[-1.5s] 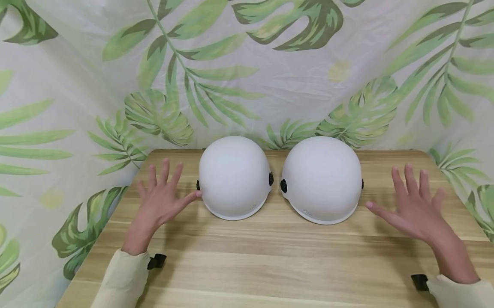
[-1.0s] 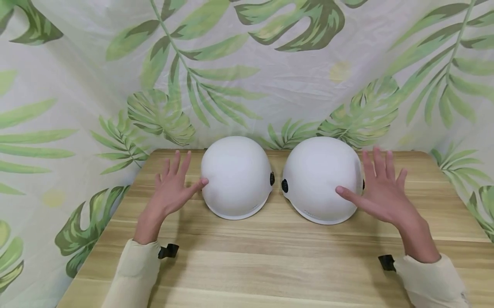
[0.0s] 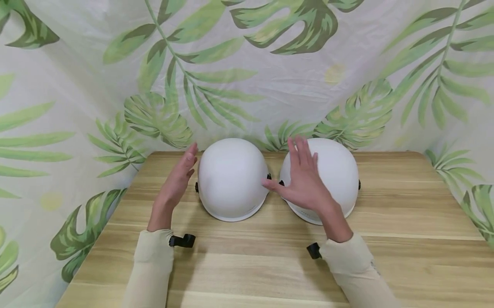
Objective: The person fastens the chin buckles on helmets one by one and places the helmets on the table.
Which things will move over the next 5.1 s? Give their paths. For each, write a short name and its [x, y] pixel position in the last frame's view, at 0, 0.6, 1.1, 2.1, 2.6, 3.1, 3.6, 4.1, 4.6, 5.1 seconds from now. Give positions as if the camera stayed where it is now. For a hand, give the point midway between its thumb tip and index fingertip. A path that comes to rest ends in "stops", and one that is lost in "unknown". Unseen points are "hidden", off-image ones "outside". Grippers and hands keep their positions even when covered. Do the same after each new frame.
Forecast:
white helmet: [233, 180] [233, 180] [233, 179] [231, 180] [230, 180] [226, 178] [222, 174] stops
left hand: [186, 147] [188, 154] [194, 162] [193, 164] [191, 162] [187, 160] [185, 157] [184, 156] [187, 156] [187, 153]
right hand: [268, 159] [249, 159] [249, 163] [247, 166] [246, 166] stops

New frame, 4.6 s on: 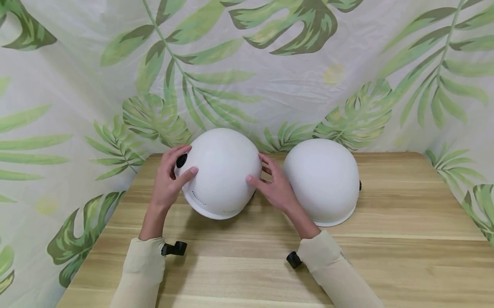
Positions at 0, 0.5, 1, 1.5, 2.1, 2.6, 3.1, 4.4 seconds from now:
white helmet: [220, 174] [220, 173] [223, 171] [223, 170] [223, 170] [224, 170] [225, 174] [236, 172]
left hand: [186, 158] [186, 154] [183, 153] [180, 152] [182, 151] [190, 153] [201, 157] [190, 165]
right hand: [244, 165] [243, 165] [247, 165] [246, 165] [244, 166] [242, 166] [241, 166] [260, 154]

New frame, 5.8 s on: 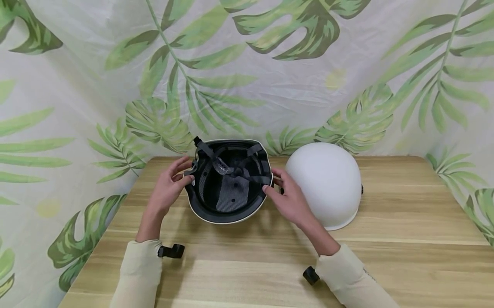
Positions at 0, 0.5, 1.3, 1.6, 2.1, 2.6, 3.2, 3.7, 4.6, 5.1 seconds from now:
left hand: [183, 165] [183, 165] [177, 162] [175, 162] [173, 161] [174, 159] [180, 159] [183, 158] [177, 151] [177, 150]
right hand: [257, 177] [257, 178] [259, 177] [252, 167] [221, 153] [202, 146] [201, 146] [205, 149] [210, 151] [212, 147]

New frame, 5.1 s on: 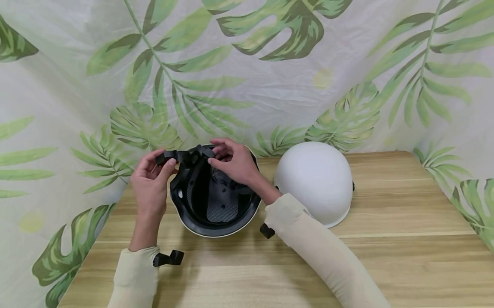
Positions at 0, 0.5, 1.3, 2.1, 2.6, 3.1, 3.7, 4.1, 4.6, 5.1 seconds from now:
white helmet: [216, 190] [219, 190] [220, 191] [225, 192] [228, 192] stops
left hand: [165, 155] [173, 158] [181, 162] [193, 168] [197, 169] [202, 170] [207, 173] [209, 172] stops
right hand: [202, 151] [209, 160] [214, 163] [218, 165] [223, 168] [233, 167] [231, 176] [229, 177] [228, 174] [233, 176]

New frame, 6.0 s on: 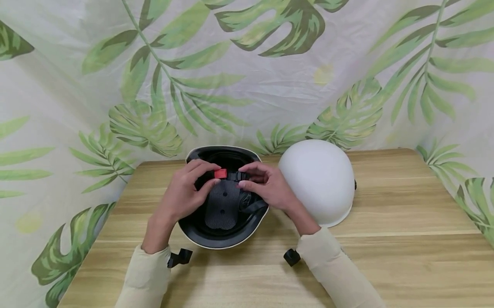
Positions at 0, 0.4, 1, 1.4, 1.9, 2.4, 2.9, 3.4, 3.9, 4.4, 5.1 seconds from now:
left hand: [211, 175] [213, 177] [215, 178] [213, 177] [217, 179] [218, 180] [218, 182] [215, 185] [216, 187] [215, 188] [199, 173]
right hand: [232, 177] [230, 177] [232, 177] [231, 177] [230, 179] [229, 180] [230, 181] [230, 185] [230, 187] [230, 188] [241, 181]

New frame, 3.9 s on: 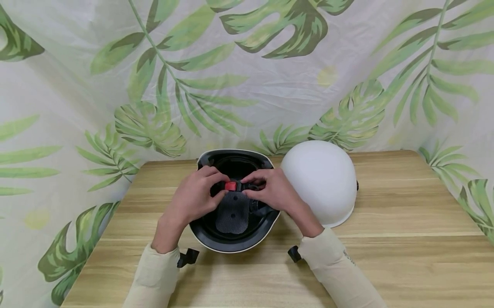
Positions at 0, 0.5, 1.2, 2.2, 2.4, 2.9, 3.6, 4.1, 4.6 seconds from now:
white helmet: [234, 200] [234, 200] [232, 198] [228, 193] [225, 188] [221, 186] [217, 183] stops
left hand: [219, 187] [219, 187] [203, 172] [189, 170] [185, 170] [176, 170] [172, 171] stops
right hand: [233, 187] [233, 187] [244, 180] [253, 171] [251, 169] [247, 171] [246, 175] [247, 176] [246, 181]

